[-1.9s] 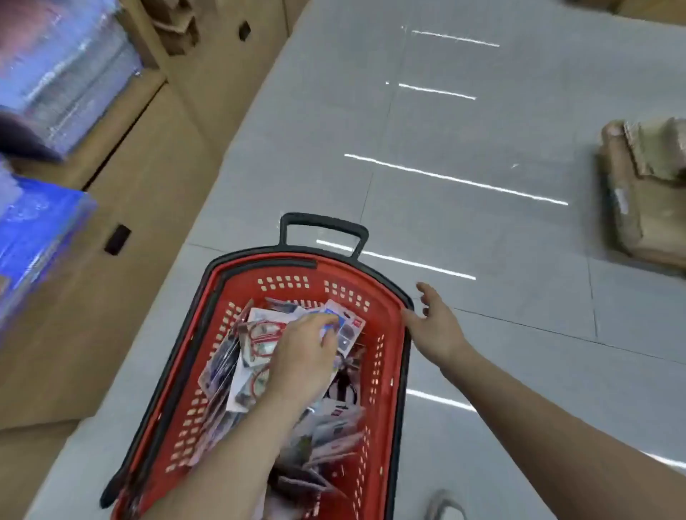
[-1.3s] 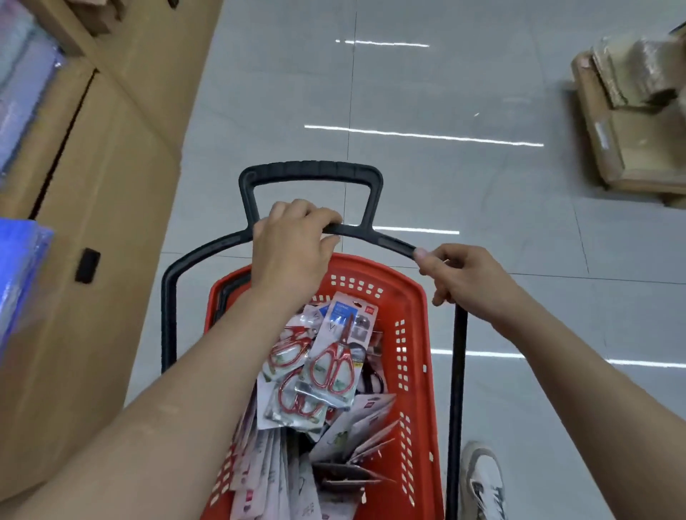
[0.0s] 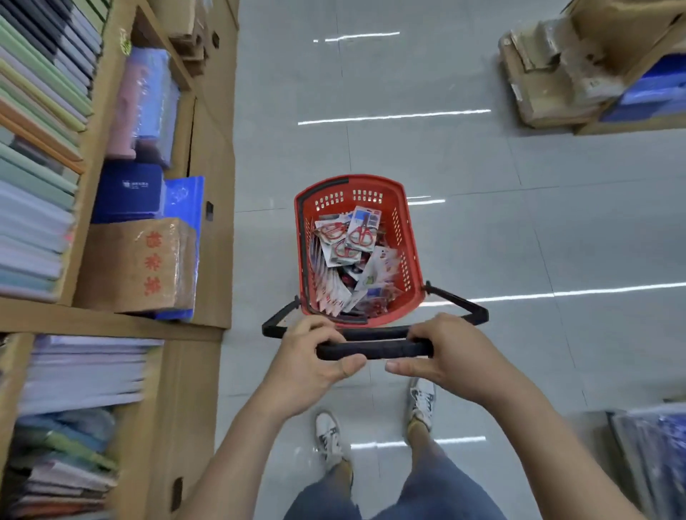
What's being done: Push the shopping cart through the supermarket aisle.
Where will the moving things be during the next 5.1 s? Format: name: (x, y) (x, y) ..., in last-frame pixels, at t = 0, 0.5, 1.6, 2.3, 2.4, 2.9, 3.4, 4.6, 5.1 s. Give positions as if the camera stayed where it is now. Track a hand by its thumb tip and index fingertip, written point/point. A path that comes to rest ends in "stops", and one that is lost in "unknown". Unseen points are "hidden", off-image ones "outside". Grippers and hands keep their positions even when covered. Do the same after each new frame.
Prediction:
red shopping basket with black handle: (357, 252) (358, 258) (336, 79) outside outside outside outside outside outside
left hand: (369, 360)/(350, 354) (321, 404)/(281, 391) (305, 171)/(309, 162) (310, 31)/(320, 36) (312, 14)/(319, 20) outside outside outside outside
right hand: (382, 367)/(416, 364) (422, 390)/(438, 384) (332, 186)/(351, 197) (332, 28)/(357, 27) (329, 6)/(354, 18) outside outside outside outside

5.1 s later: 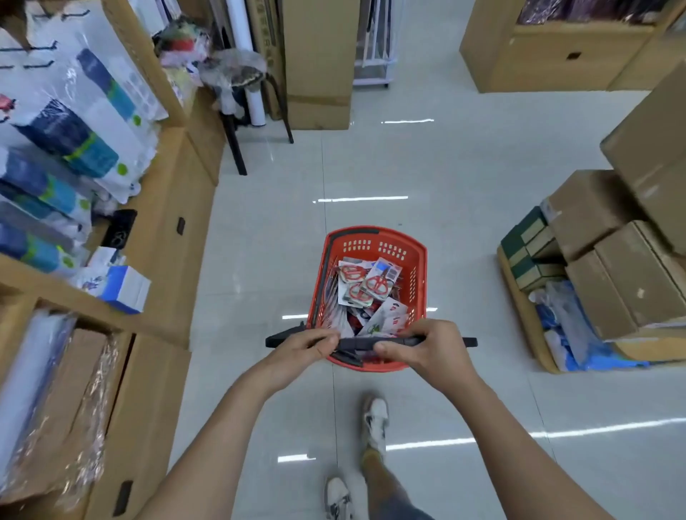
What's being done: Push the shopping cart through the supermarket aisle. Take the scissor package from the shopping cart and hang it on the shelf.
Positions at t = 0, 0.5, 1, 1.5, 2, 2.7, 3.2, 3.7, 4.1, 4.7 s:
red shopping basket with black handle: (370, 298) (372, 193) (364, 207) (369, 246) (351, 243) (289, 224) (291, 213) stops
red-handled scissors package: (381, 279) (381, 279) (381, 279) (381, 279) (381, 279) (381, 279) (381, 279) (301, 211) (294, 197) (246, 96)
red-handled scissors package: (359, 294) (359, 294) (359, 294) (359, 294) (359, 294) (359, 294) (359, 294) (280, 222) (283, 209) (240, 108)
left hand: (340, 333)/(344, 333) (337, 207)/(335, 185) (331, 215)/(328, 203) (330, 255)/(325, 241) (312, 260)/(302, 258) (245, 244)/(238, 238) (262, 241)/(258, 233) (285, 228)/(282, 220) (275, 225)/(268, 208) (215, 119)/(234, 123)
right hand: (374, 346)/(406, 356) (406, 146)/(416, 139) (403, 171)/(413, 148) (410, 248)/(422, 243) (397, 242)/(407, 231) (337, 222)/(336, 208) (315, 215)/(313, 199) (299, 228)/(287, 217) (300, 193)/(289, 190) (264, 128)/(258, 123)

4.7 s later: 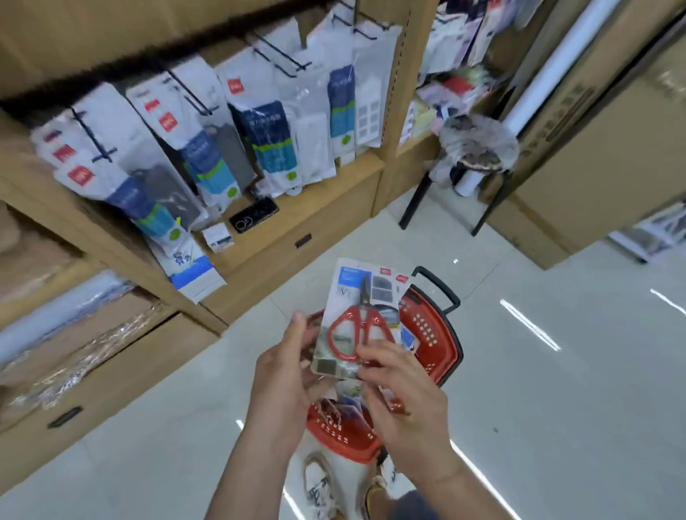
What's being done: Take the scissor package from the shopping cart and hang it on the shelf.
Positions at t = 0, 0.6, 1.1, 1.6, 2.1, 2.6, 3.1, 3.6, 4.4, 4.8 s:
red-handled scissors package: (384, 311) (432, 189) outside outside hidden outside hidden outside hidden hidden
red-handled scissors package: (360, 319) (419, 215) (368, 5) outside outside outside hidden outside outside outside
left hand: (312, 316)/(339, 325) (434, 256)/(374, 254) (311, 121)/(276, 75) outside outside outside unknown
right hand: (361, 376)/(356, 370) (432, 188)/(484, 108) (364, 21)/outside outside outside outside outside outside outside outside

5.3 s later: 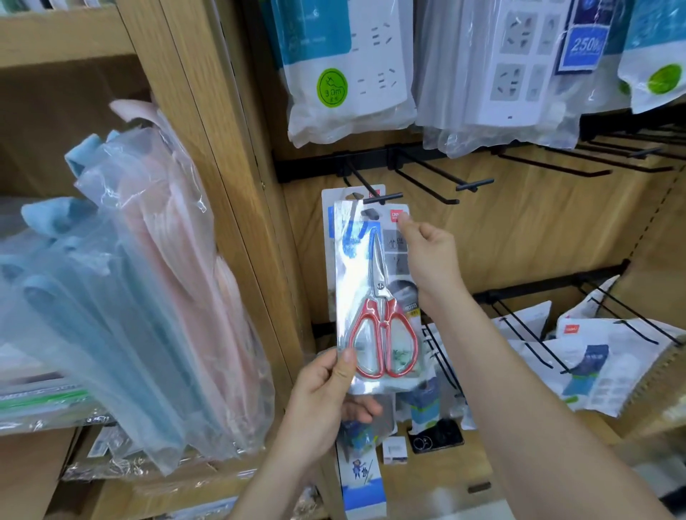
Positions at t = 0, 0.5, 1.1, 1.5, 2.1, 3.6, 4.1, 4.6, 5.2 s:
red-handled scissors package: (378, 297) (369, 255) (360, 238) (354, 232) stops
left hand: (354, 352)/(372, 357) (346, 297)/(365, 296) (354, 312)/(339, 288) (379, 398)/(404, 402) outside outside outside outside outside
right hand: (398, 216)/(389, 236) (407, 273)/(393, 295) (402, 283)/(398, 273) (486, 388)/(470, 388) outside outside outside outside outside

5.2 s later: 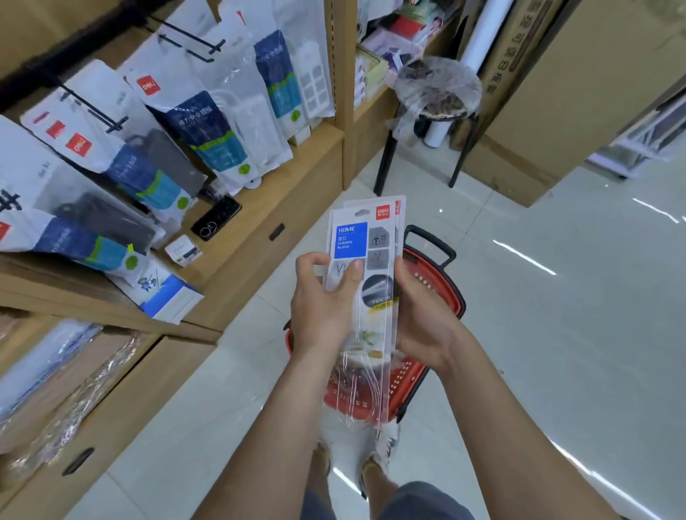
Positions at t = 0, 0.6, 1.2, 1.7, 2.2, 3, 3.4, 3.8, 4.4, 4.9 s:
red-handled scissors package: (375, 279) (368, 266) (398, 305) (353, 275) (182, 175) hidden hidden hidden outside outside
red-handled scissors package: hidden (404, 273) (416, 317) (393, 292) (236, 247) outside outside outside outside outside
empty opened scissors package: (362, 284) (333, 253) (347, 333) hidden hidden hidden hidden hidden hidden hidden
left hand: (358, 258)/(332, 260) (318, 221)/(320, 230) (338, 318)/(333, 321) (354, 289)/(351, 284) (224, 222)/(237, 183) outside unknown
right hand: (388, 255)/(352, 261) (394, 276)/(395, 264) (415, 312)/(416, 310) (398, 279)/(388, 282) (286, 184)/(266, 183) outside outside outside outside outside

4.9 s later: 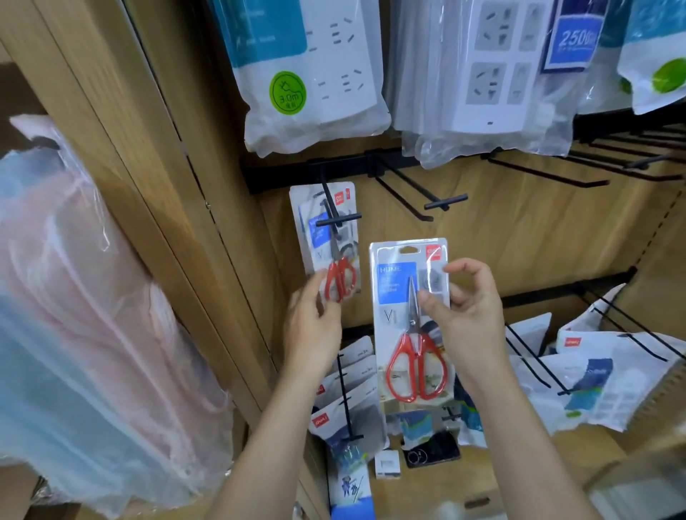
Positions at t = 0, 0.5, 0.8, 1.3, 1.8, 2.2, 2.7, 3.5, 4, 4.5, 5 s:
red-handled scissors package: (333, 244) (313, 250) (313, 250) (313, 250) (313, 250) (313, 250) hidden hidden hidden hidden hidden
red-handled scissors package: (413, 325) (363, 330) (364, 316) (352, 295) (343, 265) (328, 239) (328, 239) hidden hidden hidden hidden
left hand: (334, 293)/(329, 267) (346, 372)/(351, 351) (341, 361)/(357, 348) (318, 319)/(341, 324) (318, 315)/(325, 310) (326, 346)/(317, 323) outside outside outside outside outside
right hand: (420, 294)/(440, 277) (394, 270)/(372, 285) (383, 248)/(372, 276) (385, 298)/(363, 322) (372, 279)/(360, 296) (422, 308)/(406, 311) outside outside outside outside outside

